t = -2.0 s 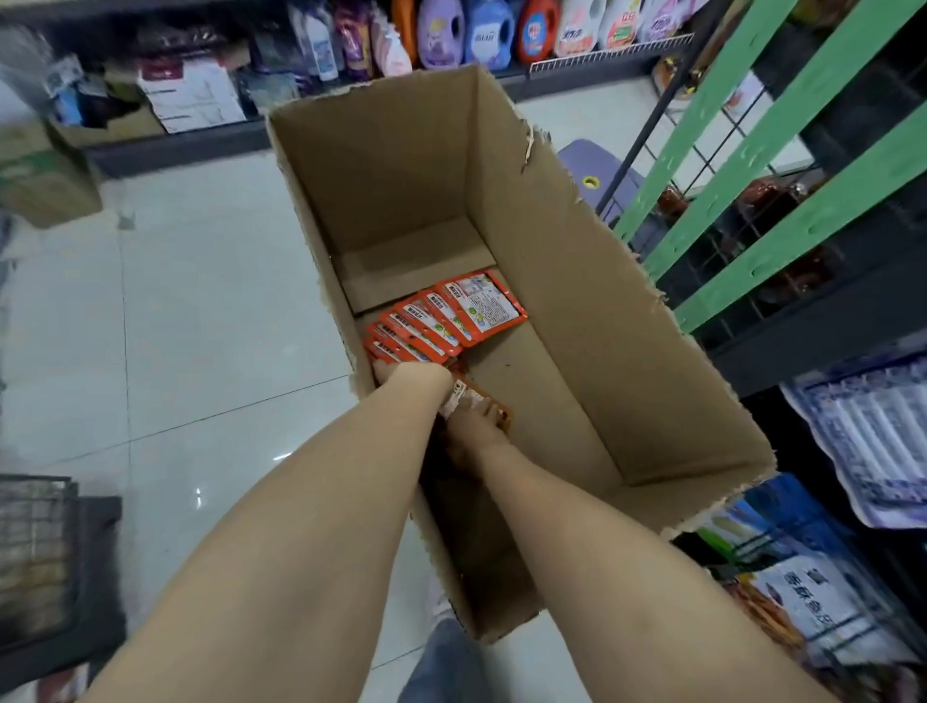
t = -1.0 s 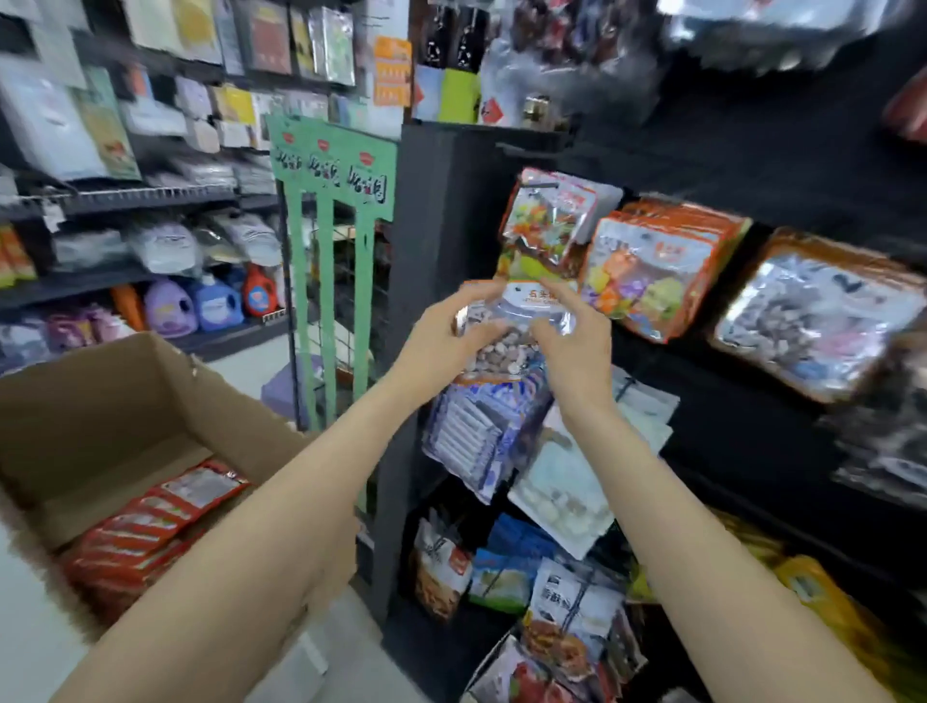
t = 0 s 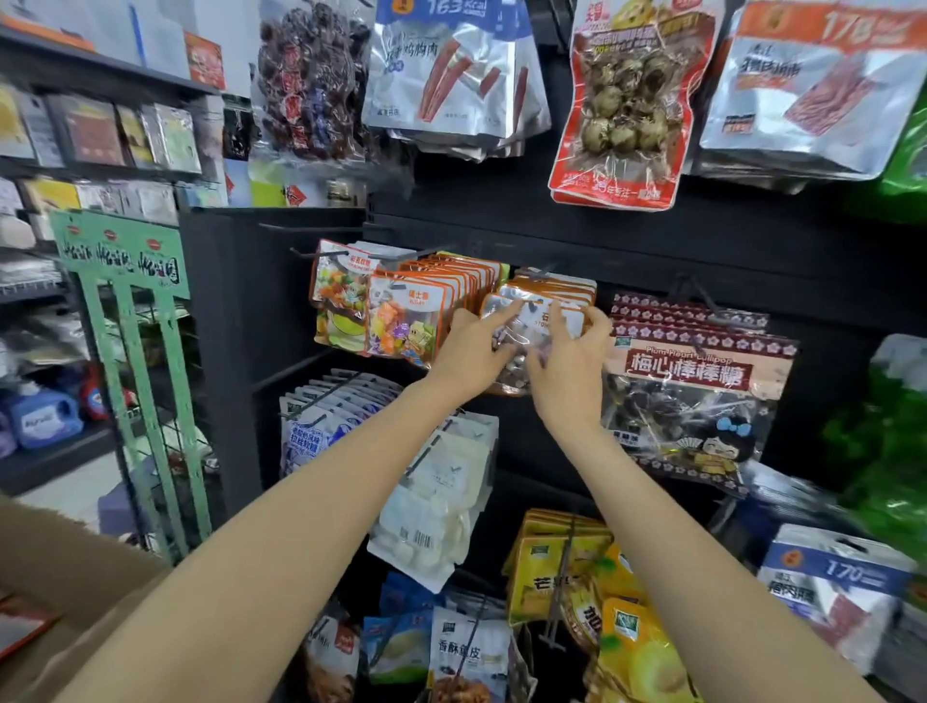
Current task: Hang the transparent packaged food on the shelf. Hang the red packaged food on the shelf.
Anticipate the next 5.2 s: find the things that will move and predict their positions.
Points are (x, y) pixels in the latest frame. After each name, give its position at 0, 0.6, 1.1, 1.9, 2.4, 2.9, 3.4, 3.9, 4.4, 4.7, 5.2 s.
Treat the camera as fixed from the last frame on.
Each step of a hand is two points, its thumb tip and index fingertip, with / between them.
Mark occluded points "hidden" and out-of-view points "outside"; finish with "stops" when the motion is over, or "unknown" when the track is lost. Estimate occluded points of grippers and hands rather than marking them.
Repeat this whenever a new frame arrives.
red gummy candy packet: (17, 629) (17, 629) (17, 629) outside outside (210, 367) (322, 302) (306, 290) (309, 296) (346, 282) (346, 282)
left hand: (513, 343)/(518, 294) (444, 346)/(454, 328) (44, 532)/(40, 539) outside outside (158, 342)/(142, 337) (275, 267)/(292, 239) (262, 256)/(277, 236) (273, 267)/(285, 242) (330, 286)/(334, 258) (309, 292)/(317, 266)
right hand: (536, 349)/(561, 295) (474, 375)/(480, 348) (76, 524)/(67, 518) outside outside (206, 337)/(215, 351) (326, 274)/(317, 253) (296, 268)/(305, 239) (303, 279)/(315, 245) (330, 299)/(351, 250) (337, 315)/(347, 273)

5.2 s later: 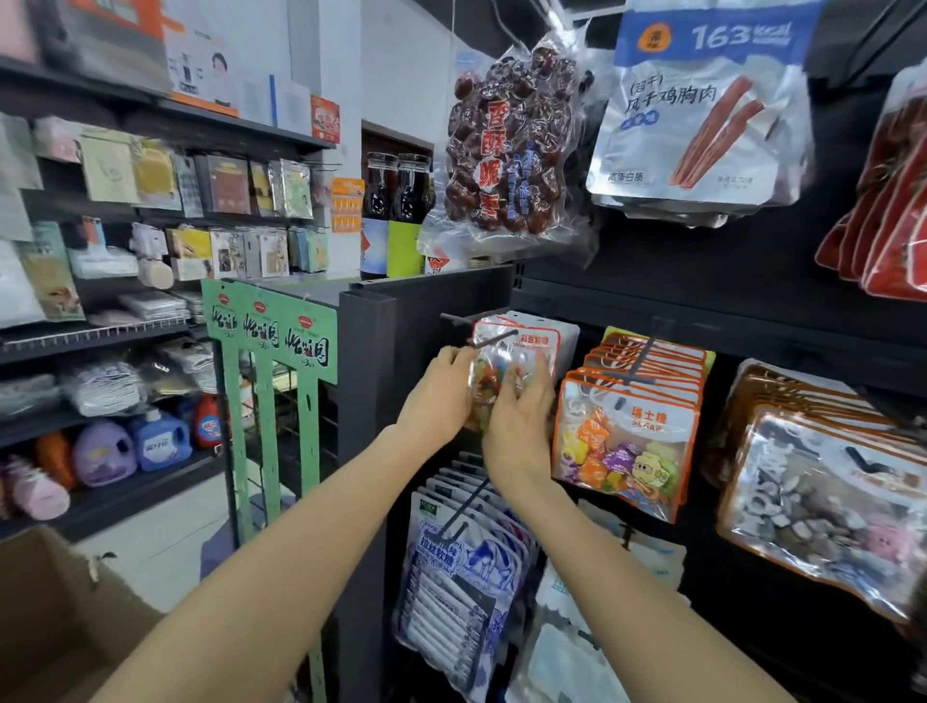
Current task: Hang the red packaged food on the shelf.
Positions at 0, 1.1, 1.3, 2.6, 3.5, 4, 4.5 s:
red gummy candy packet: (510, 368) hidden hidden (504, 346) hidden hidden hidden
red gummy candy packet: hidden outside outside (469, 387) (504, 373) (523, 355) (523, 355)
left hand: (472, 384)/(480, 350) outside outside (433, 364)/(439, 326) (480, 374)/(484, 339) (442, 401)/(462, 378) (86, 624)/(96, 619)
right hand: (504, 415)/(519, 362) outside outside (472, 367)/(480, 324) (491, 393)/(520, 330) (469, 427)/(462, 395) (143, 637)/(147, 632)

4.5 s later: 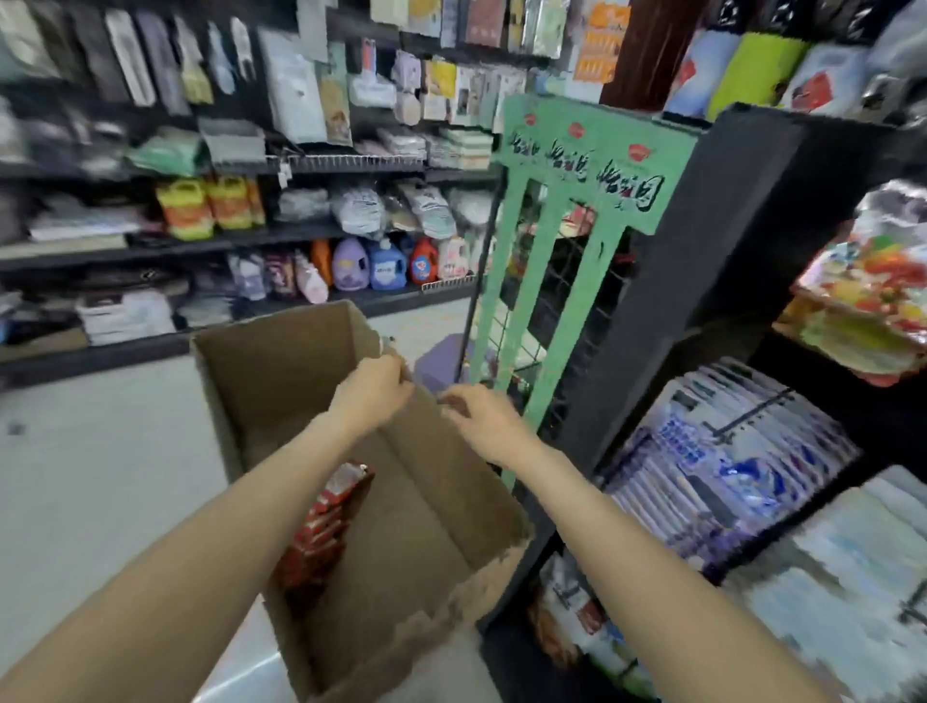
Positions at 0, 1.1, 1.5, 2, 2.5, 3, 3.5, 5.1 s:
red gummy candy packet: (342, 483) (334, 466) (397, 397) (725, 308) (917, 272) (882, 281) (895, 266) hidden
left hand: (403, 383)/(405, 382) (321, 467)/(316, 467) (395, 388)/(383, 354) (708, 277)/(706, 219) (911, 219)/(898, 163) (869, 242)/(871, 185) (872, 260)/(877, 224) unknown
right hand: (444, 408)/(441, 407) (357, 485)/(351, 479) (430, 386)/(428, 416) (773, 301)/(761, 252) outside outside (895, 287)/outside unknown

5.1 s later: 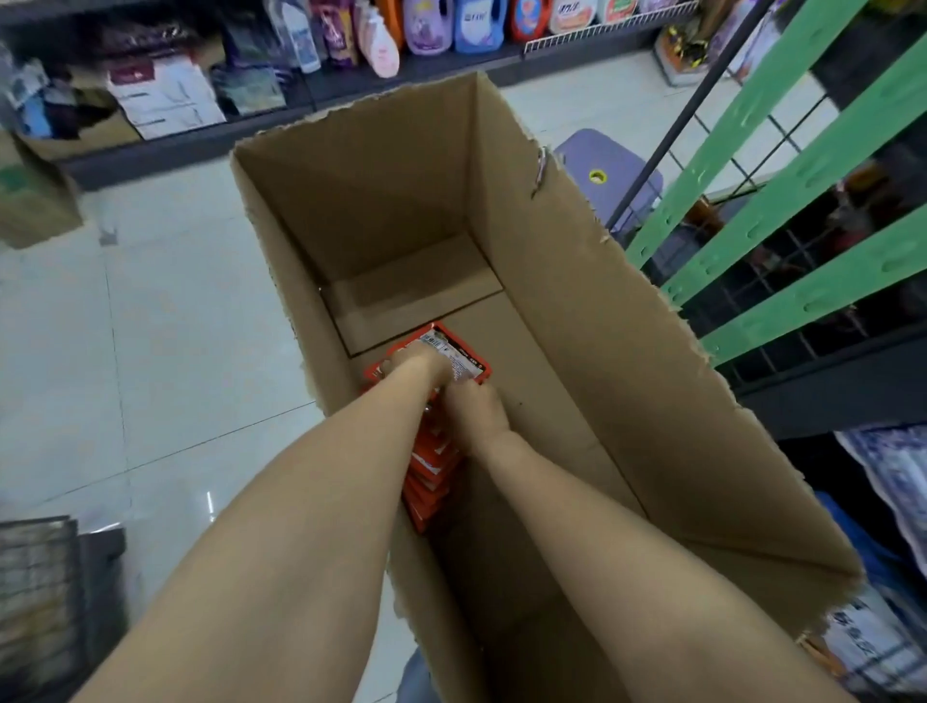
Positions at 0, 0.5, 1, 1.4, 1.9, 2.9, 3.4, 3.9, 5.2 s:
red gummy candy packet: hidden (450, 400) (450, 400) (450, 400) (450, 400) (450, 400) (450, 400) (440, 380) hidden

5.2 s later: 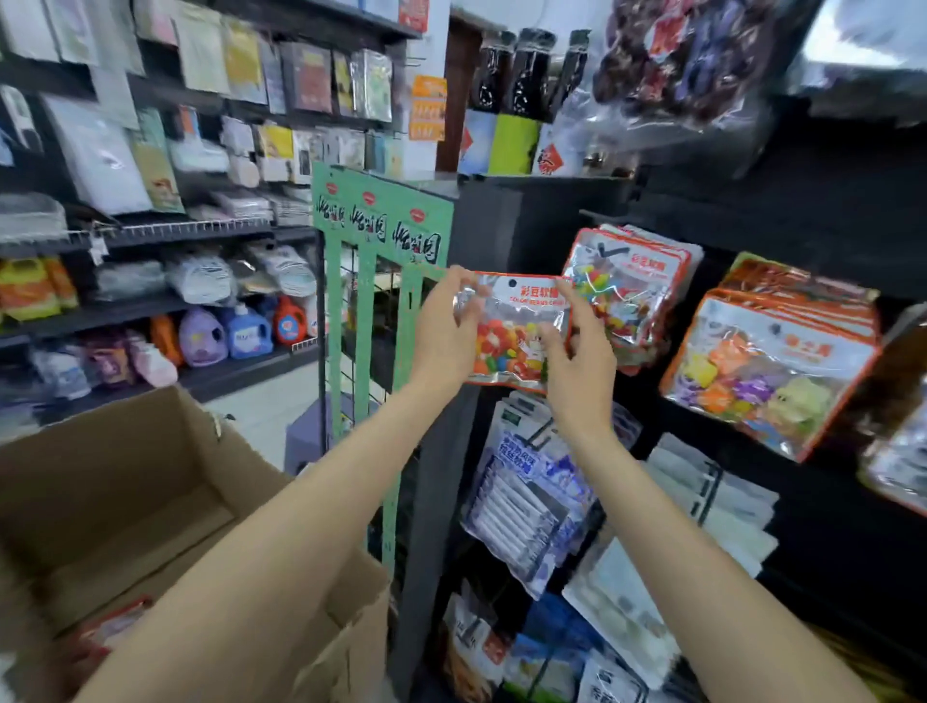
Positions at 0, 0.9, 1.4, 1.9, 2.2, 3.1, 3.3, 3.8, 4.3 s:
red gummy candy packet: (514, 332) (641, 283) stops
red gummy candy packet: hidden hidden hidden (156, 632) (160, 628) (212, 488) (259, 437) (515, 327) (602, 294)
left hand: (475, 292)/(482, 283) (592, 278)/(593, 248) (511, 332)/(524, 311) (198, 539)/(195, 527) (163, 613)/(137, 623) (194, 458)/(192, 460) (249, 407)/(240, 397) (503, 307)/(503, 260) (581, 268)/(585, 224)
right hand: (545, 323)/(557, 280) (617, 315)/(653, 258) (536, 355)/(531, 333) (238, 524)/(232, 517) (172, 619)/(190, 580) (226, 499)/(222, 504) (275, 439)/(281, 429) (532, 316)/(548, 275) (619, 280)/(625, 236)

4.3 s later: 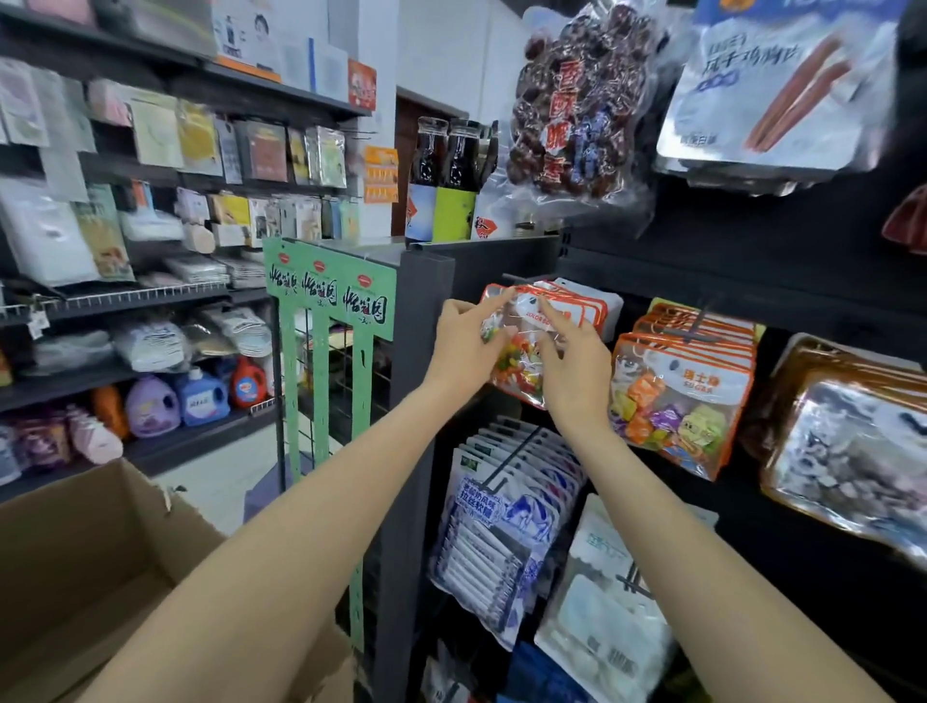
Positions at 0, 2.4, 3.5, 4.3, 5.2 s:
red gummy candy packet: (524, 345) hidden (562, 323) (562, 323) hidden
red gummy candy packet: hidden outside (374, 416) (521, 339) (548, 333)
left hand: (509, 322)/(509, 283) (83, 691)/(83, 694) (355, 363)/(349, 373) (506, 289)/(511, 286) (521, 343)/(528, 304)
right hand: (542, 331)/(543, 293) outside (393, 400)/(399, 402) (548, 319)/(535, 293) (544, 386)/(555, 327)

